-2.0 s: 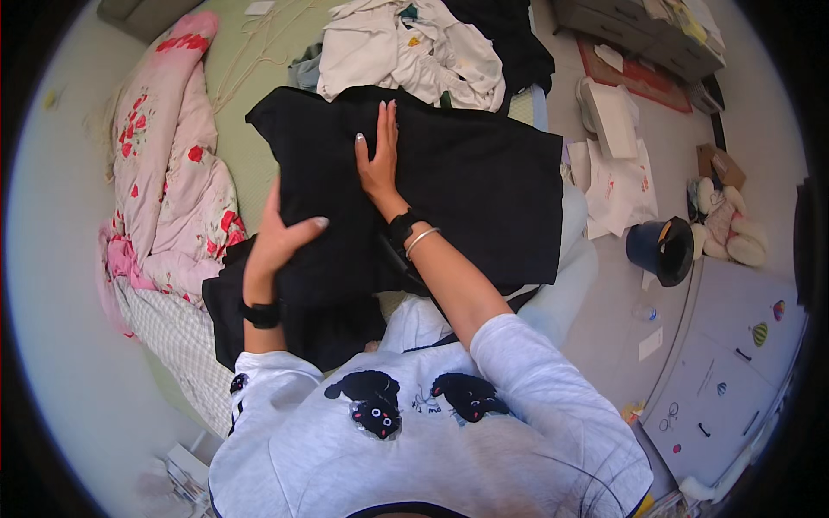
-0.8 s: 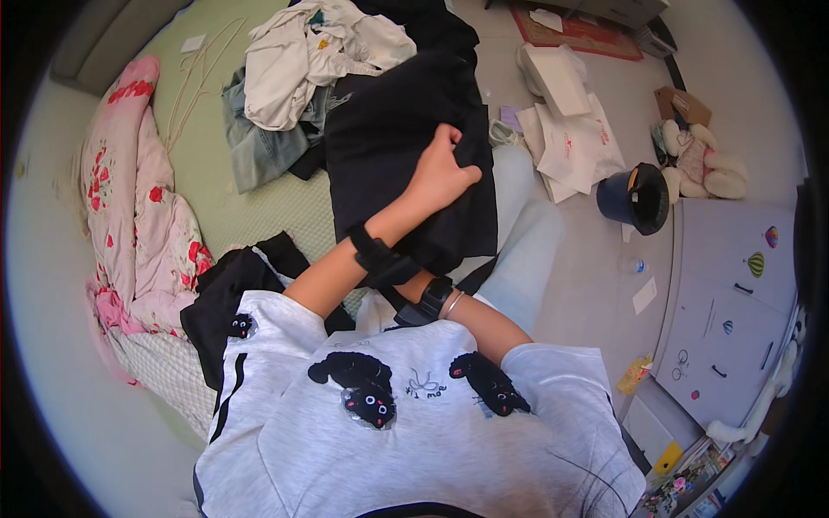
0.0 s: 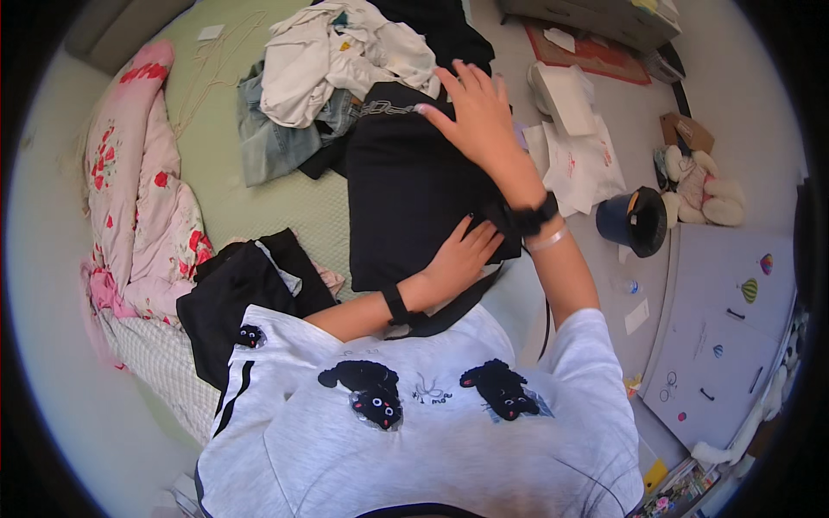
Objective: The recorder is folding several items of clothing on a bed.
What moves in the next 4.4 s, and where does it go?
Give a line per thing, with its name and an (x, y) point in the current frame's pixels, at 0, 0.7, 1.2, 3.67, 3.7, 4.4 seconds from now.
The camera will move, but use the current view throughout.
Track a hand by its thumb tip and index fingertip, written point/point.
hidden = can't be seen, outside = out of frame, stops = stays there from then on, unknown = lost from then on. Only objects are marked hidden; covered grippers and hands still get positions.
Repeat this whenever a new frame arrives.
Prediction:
black garment with white lettering: (425, 188) (425, 182) (427, 183) (449, 200) stops
left hand: (483, 270)/(501, 233) (475, 289)/(499, 250) (395, 109)/(363, 119) (371, 272)/(392, 258) (371, 272)/(392, 259) (450, 145)/(438, 110)
right hand: (432, 106)/(443, 76) (466, 111)/(490, 85) (489, 114)/(486, 134) (494, 279)/(486, 270) (492, 281)/(485, 273) (482, 179)/(517, 149)

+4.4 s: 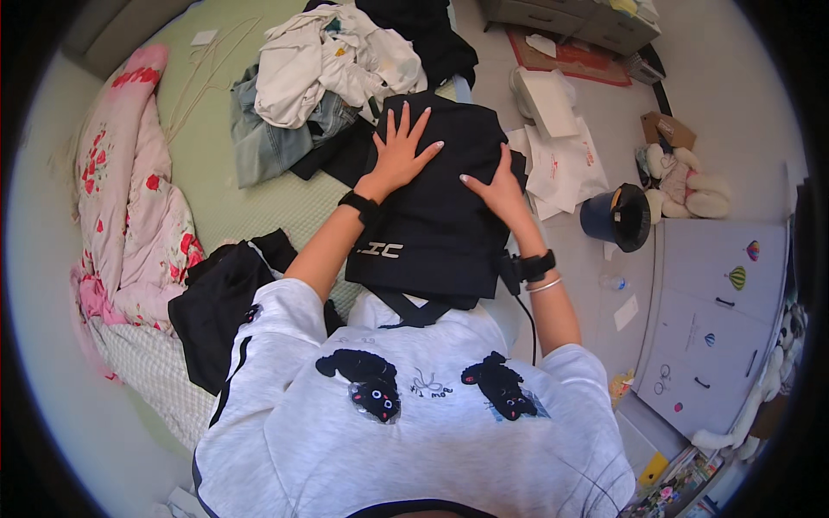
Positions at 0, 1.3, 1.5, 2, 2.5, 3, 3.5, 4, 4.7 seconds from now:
black garment with white lettering: (434, 197) (434, 200) (436, 203) (437, 208) (415, 220) (220, 331) (219, 344) (207, 339) (190, 346)
left hand: (438, 145)/(426, 112) (450, 312)/(478, 280) (412, 297)/(410, 275) (395, 305)/(381, 300) (352, 244)/(368, 252) (251, 309)/(291, 278) (198, 366)/(189, 354) (204, 358)/(193, 354) (174, 378)/(153, 379)
right hand: (469, 177)/(502, 147) (497, 198)/(501, 191) (501, 196)/(496, 192) (499, 193)/(500, 187) (499, 173)/(488, 170) (383, 209)/(363, 183) (271, 368)/(280, 362) (242, 268)/(267, 274) (236, 351)/(213, 303)

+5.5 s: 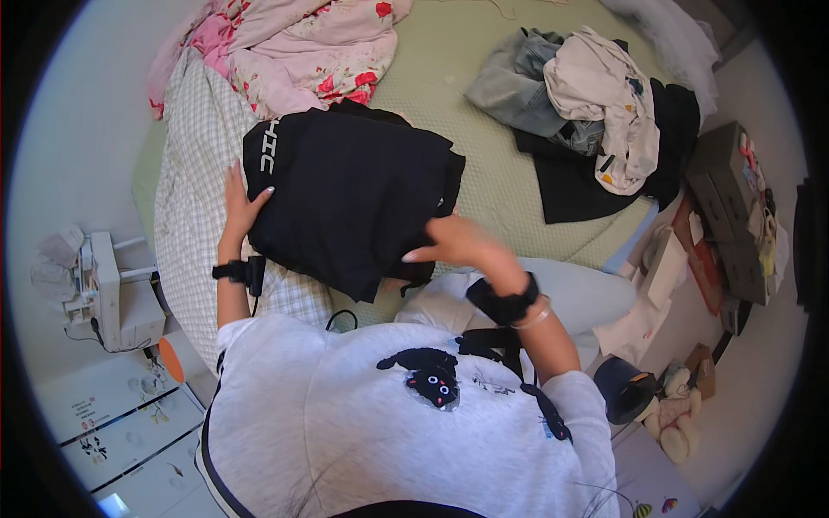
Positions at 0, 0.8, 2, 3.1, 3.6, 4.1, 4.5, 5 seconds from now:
black garment with white lettering: (347, 197) (363, 189) (363, 180) stops
white tree-print shirt with green cuffs: (596, 88) (596, 88) (599, 86) (608, 139) (594, 198) (592, 262) (581, 271) (567, 265)
left hand: (264, 187)/(236, 160) (309, 169)/(296, 141) (424, 95)/(430, 94) (586, 125)/(600, 134) (576, 205)/(566, 193) (524, 205)/(521, 196) (566, 254)/(566, 248) (531, 260)/(530, 248)
right hand: (416, 260)/(435, 235) (366, 233)/(352, 197) (583, 108)/(585, 105) (571, 254)/(571, 240) (631, 222)/(631, 207) (592, 327)/(603, 310) (527, 337)/(525, 322) (551, 370)/(558, 344)

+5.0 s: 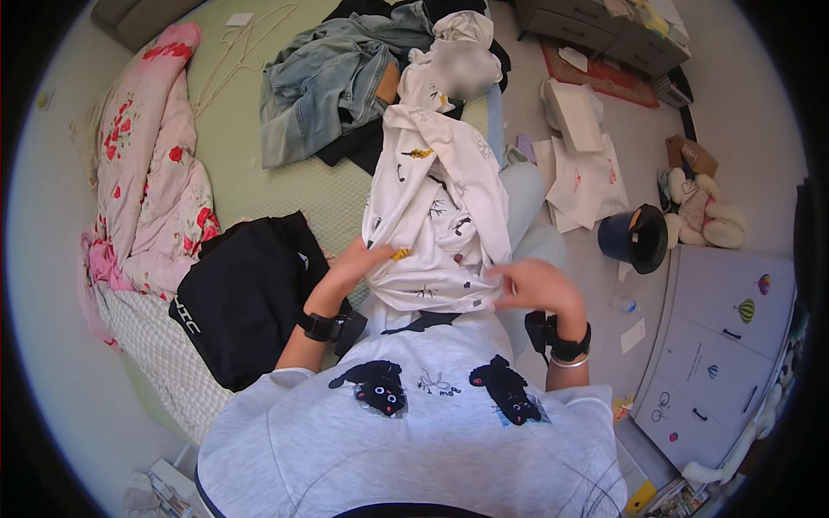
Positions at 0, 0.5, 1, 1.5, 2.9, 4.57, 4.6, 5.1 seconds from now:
white tree-print shirt with green cuffs: (437, 218) (436, 219) (449, 226) (435, 226) (499, 216) (522, 219) (515, 217) (486, 231)
left hand: (397, 246)/(398, 233) (373, 227)/(392, 224) (366, 235)/(382, 223) (406, 253)/(404, 220) (448, 239)/(459, 209) (449, 203)/(441, 189) (433, 184)/(419, 168) (378, 224)/(394, 199)
right hand: (503, 312)/(493, 284) (504, 208)/(508, 193) (555, 257)/(547, 245) (490, 173)/(491, 165) (591, 189)/(587, 163) (641, 211)/(647, 172) (635, 215)/(646, 176) (574, 300)/(568, 270)

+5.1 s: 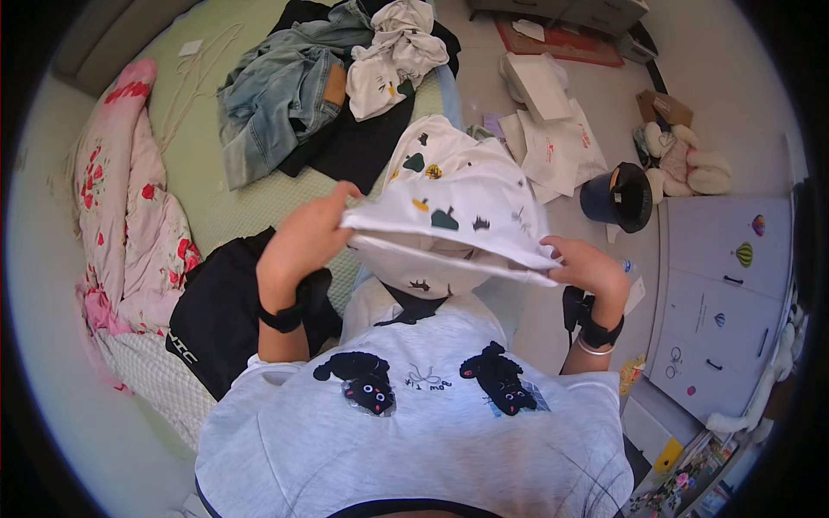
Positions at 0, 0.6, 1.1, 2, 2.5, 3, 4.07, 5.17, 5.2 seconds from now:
white tree-print shirt with green cuffs: (451, 214) (451, 207) (480, 210) (434, 180) (418, 209) (419, 197) (450, 218) (431, 203) (431, 203)
left hand: (339, 224)/(351, 197) (492, 297)/(501, 288) (455, 291)/(459, 279) (256, 149)/(257, 127) (267, 176)/(249, 162) (491, 266)/(497, 230) (461, 211)/(457, 200) (384, 196)/(387, 184) (384, 193)/(385, 182)
right hand: (557, 270)/(546, 241) (454, 280)/(443, 255) (516, 271)/(503, 243) (543, 221)/(519, 184) (495, 232)/(495, 209) (494, 219)/(494, 193) (609, 261)/(627, 235) (519, 232)/(517, 213) (521, 229)/(518, 211)

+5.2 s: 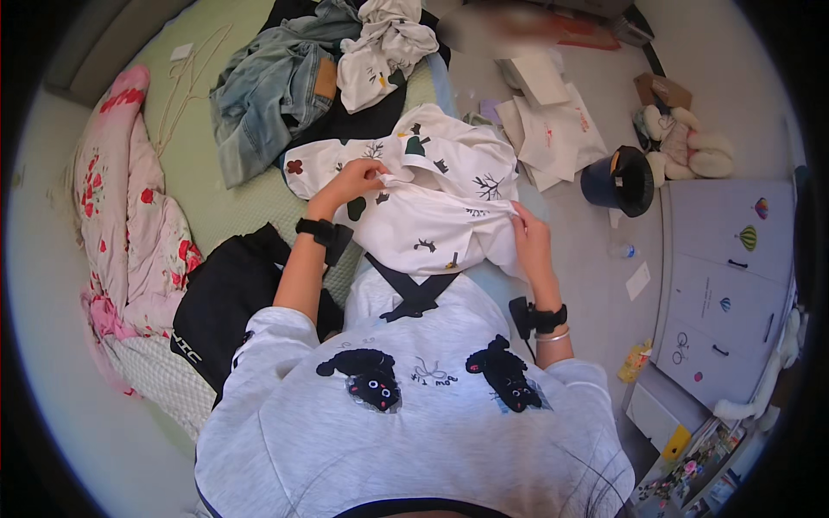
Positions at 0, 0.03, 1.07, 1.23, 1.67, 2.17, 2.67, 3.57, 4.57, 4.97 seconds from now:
white tree-print shirt with green cuffs: (427, 194) (428, 193) outside (492, 5) (446, 66) outside (412, 211) (412, 203) (416, 170) (415, 183)

